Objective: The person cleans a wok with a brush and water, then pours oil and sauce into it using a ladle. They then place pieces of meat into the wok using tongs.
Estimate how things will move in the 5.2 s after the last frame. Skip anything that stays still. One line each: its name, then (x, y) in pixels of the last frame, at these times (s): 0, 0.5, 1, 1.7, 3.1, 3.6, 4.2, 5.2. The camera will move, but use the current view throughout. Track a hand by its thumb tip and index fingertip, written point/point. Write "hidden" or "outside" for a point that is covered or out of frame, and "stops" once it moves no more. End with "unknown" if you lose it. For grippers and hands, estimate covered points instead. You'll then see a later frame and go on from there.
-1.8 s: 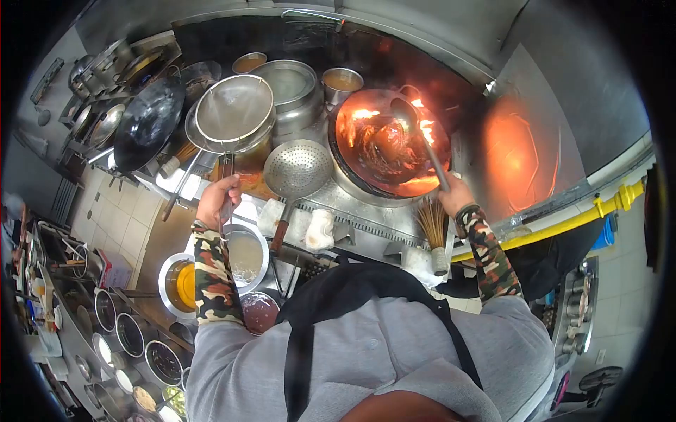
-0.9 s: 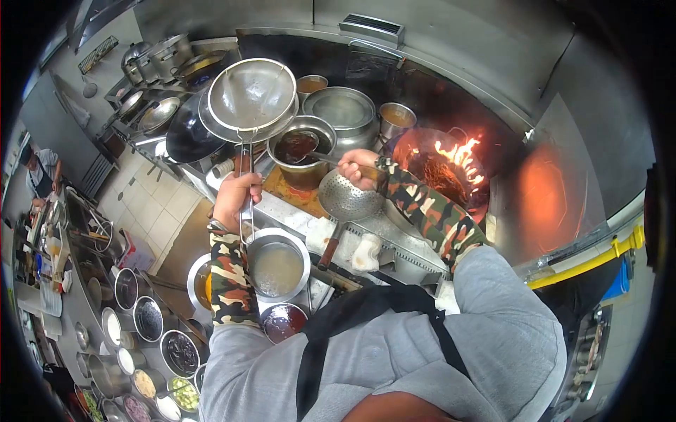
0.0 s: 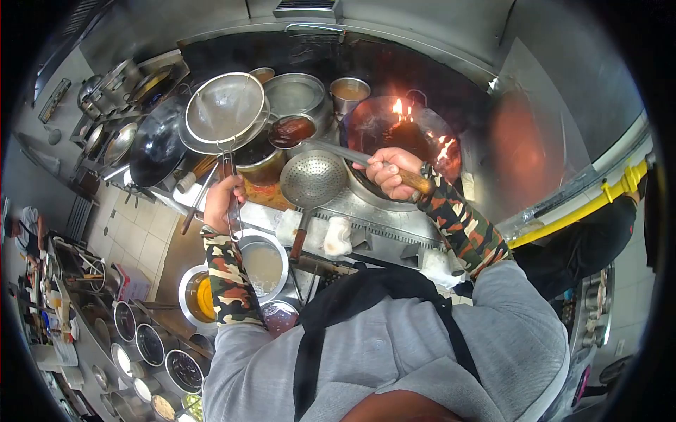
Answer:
long steel ladle with wooden grip: (338, 151) (418, 165) (427, 123) (274, 149) (424, 158) (440, 113) (278, 141) (309, 138)
pair of stacked mesh strainers: (224, 116) (253, 131) (242, 119) (197, 111) (255, 127) (245, 119) (204, 92) (215, 104)
left hand: (239, 175)/(238, 180) (253, 179)/(266, 182) (252, 179)/(251, 182) (222, 181)/(220, 181) (246, 177)/(266, 179) (252, 170)/(253, 175) (226, 168)/(225, 165) (235, 175)/(235, 172)
right hand: (372, 159)/(361, 165) (449, 192)/(436, 191) (450, 181)/(450, 154) (289, 159)/(291, 162) (447, 180)/(439, 181) (456, 160)/(458, 143) (298, 159)/(303, 160) (341, 142)/(337, 148)

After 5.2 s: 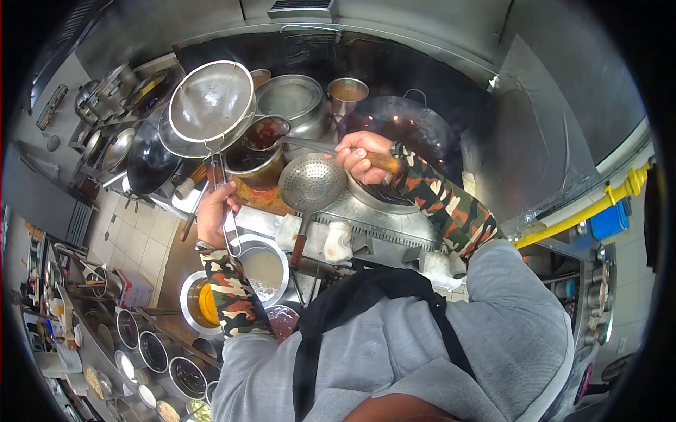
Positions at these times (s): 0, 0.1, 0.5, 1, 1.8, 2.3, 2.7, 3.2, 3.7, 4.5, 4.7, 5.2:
long steel ladle with wooden grip: (306, 145) (318, 144) (388, 148) (448, 128) (267, 144) (281, 148) (303, 141) (394, 151) (465, 141) (276, 138) (264, 147) (281, 145)
pair of stacked mesh strainers: (209, 111) (211, 112) (249, 135) (251, 133) (197, 107) (198, 114) (208, 110) (250, 135) (252, 134) (211, 86) (206, 94) (210, 101)
left hand: (232, 184)/(232, 180) (233, 184)/(233, 181) (256, 191)/(259, 192) (248, 188)/(253, 190) (218, 184)/(218, 174) (219, 185)/(215, 180) (227, 177)/(225, 175) (254, 192)/(259, 190) (249, 182)/(257, 189) (219, 159)/(222, 157) (214, 166)/(220, 164) (220, 166)/(224, 168)
right hand: (339, 148)/(335, 154) (352, 149)/(346, 155) (432, 167)/(417, 170) (466, 180)/(467, 160) (287, 158)/(288, 161) (304, 147)/(305, 150) (334, 144)/(328, 152) (435, 170)/(419, 172) (480, 184)/(477, 166) (311, 154)/(306, 152) (279, 156)/(281, 155) (303, 144)/(310, 143)

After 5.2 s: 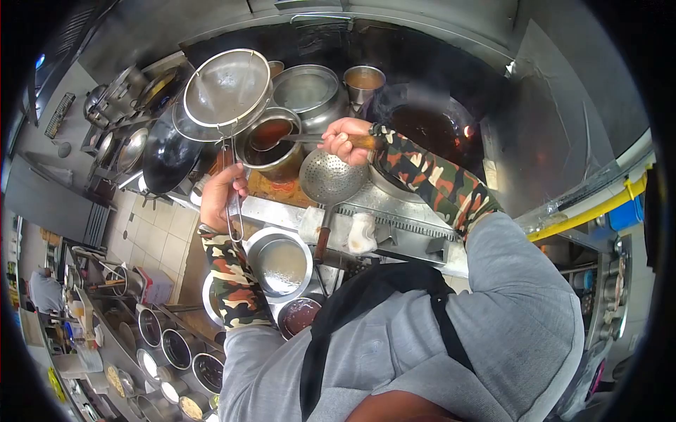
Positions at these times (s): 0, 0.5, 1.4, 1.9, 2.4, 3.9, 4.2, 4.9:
long steel ladle with wooden grip: (301, 138) (341, 132) (486, 136) (360, 111) (283, 141) (441, 152) (488, 142) (428, 139)
pair of stacked mesh strainers: (224, 97) (235, 95) (266, 129) (217, 99) (208, 116) (267, 129) stops
left hand: (239, 163)/(243, 164) (257, 155)/(255, 164) (259, 186)/(269, 190) (235, 170)/(239, 168) (230, 195)/(227, 190) (259, 187)/(279, 192) (259, 232)/(265, 236) (323, 233)/(322, 238)
right hand: (323, 136)/(331, 135) (378, 135)/(369, 144) (498, 176)/(501, 160) (394, 136)/(392, 134) (289, 147)/(294, 146) (480, 171)/(468, 173) (508, 178)/(504, 163) (428, 205)/(432, 191)

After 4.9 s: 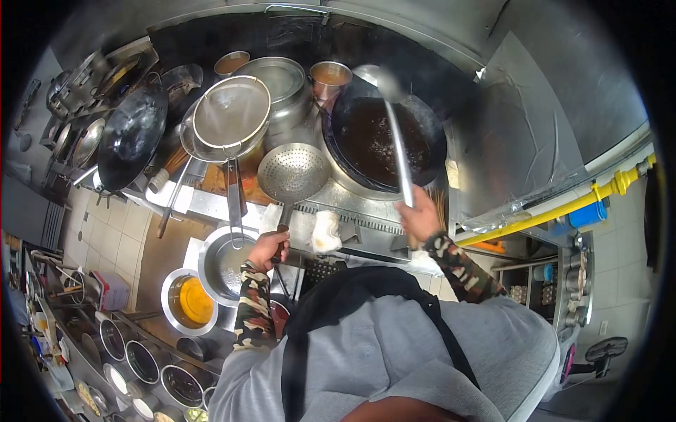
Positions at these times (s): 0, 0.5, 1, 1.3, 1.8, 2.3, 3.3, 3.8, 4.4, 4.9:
long steel ladle with wooden grip: (397, 137) (298, 177) (297, 190) stops
small steel bowl of raw meat: hidden hidden hidden outside outside outside outside (355, 421) (365, 250) (345, 196)
steel tongs: hidden hidden (303, 290) hidden hidden hidden (295, 288) (391, 336) (441, 238) (402, 216)
left hand: (286, 232)/(285, 238) (267, 235)/(272, 240) (287, 359)/(288, 359) (360, 395)/(353, 395) outside/(381, 421) outside outside outside (331, 259)/(330, 248) (325, 203)/(330, 199)
right hand: (398, 203)/(401, 190) (293, 222)/(301, 213) (376, 284)/(381, 266) (383, 291)/(377, 270) (373, 301)/(363, 289) (387, 289)/(382, 282) (311, 290)/(302, 289) (391, 323)/(399, 317) (446, 222)/(439, 197) (432, 191)/(430, 171)

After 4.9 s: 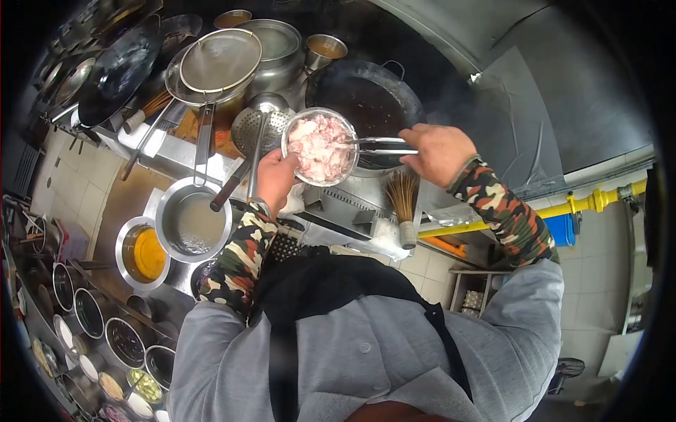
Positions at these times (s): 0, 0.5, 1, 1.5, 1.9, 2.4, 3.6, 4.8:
small steel bowl of raw meat: (320, 147) (332, 163) (319, 172) (356, 142) (337, 148) (316, 158) (331, 157) (322, 157)
steel tongs: (382, 146) (454, 105) (410, 101) (417, 140) (449, 118) (405, 135) (429, 131) (393, 91)
slice of meat: (339, 146) (398, 96) (375, 116) (376, 111) (376, 111) (376, 111) (376, 111) hidden
slice of meat: hidden hidden hidden hidden (389, 108) (372, 133) (370, 124) hidden
left hand: (297, 157)/(302, 154) (304, 168)/(309, 166) (290, 184)/(292, 178) (325, 151)/(329, 152) (310, 157)/(313, 155) (290, 170)/(292, 166) (301, 170)/(305, 165) (294, 171)/(298, 167)
right hand: (409, 158)/(410, 139) (452, 114)/(457, 102) (412, 106)/(417, 100) (417, 152)/(413, 132) (445, 133)/(444, 117) (408, 140)/(413, 133) (429, 136)/(433, 130) (400, 95)/(404, 90)

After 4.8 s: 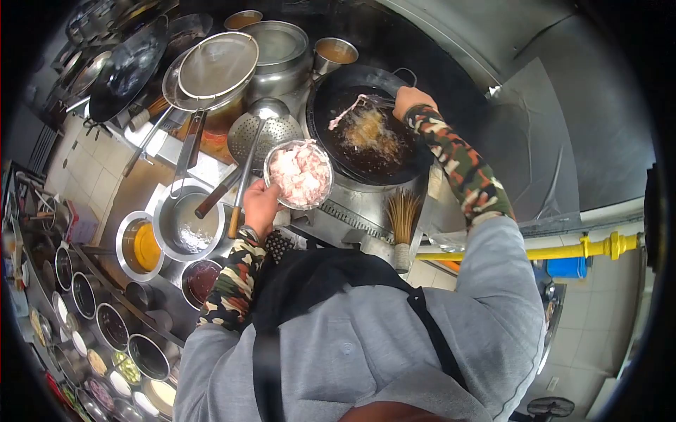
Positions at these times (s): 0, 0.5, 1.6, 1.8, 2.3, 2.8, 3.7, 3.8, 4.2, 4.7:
small steel bowl of raw meat: (298, 174) (299, 171) (339, 162) (331, 167) (305, 174) (314, 169) (299, 178) (303, 175) (332, 165) (337, 165)
steel tongs: (382, 102) (395, 72) (410, 139) (435, 125) (416, 108) (404, 109) (367, 100) (364, 108) (388, 149) (402, 154)
thin strip of meat: (344, 112) (365, 84) (367, 108) (367, 108) (367, 108) (367, 108) hidden hidden hidden hidden
slice of meat: hidden hidden (358, 139) (373, 126) (391, 110) (390, 122) hidden hidden hidden hidden
slice of meat: hidden hidden hidden hidden hidden hidden hidden hidden (335, 146) (351, 148)
left hand: (277, 184)/(283, 181) (279, 182)/(284, 178) (313, 167)/(312, 173) (311, 172)/(313, 176) (284, 185)/(288, 180) (292, 181)/(297, 176) (277, 187)/(280, 188) (281, 184)/(283, 188) (307, 174)/(310, 175) (312, 174)/(316, 171)
right hand: (401, 106)/(407, 101) (411, 81)/(415, 78) (441, 155)/(438, 135) (459, 144)/(456, 125) (433, 115)/(437, 107) (430, 125)/(430, 109) (385, 116)/(391, 107) (387, 125)/(391, 113) (413, 162)/(410, 144) (423, 173)/(420, 154)

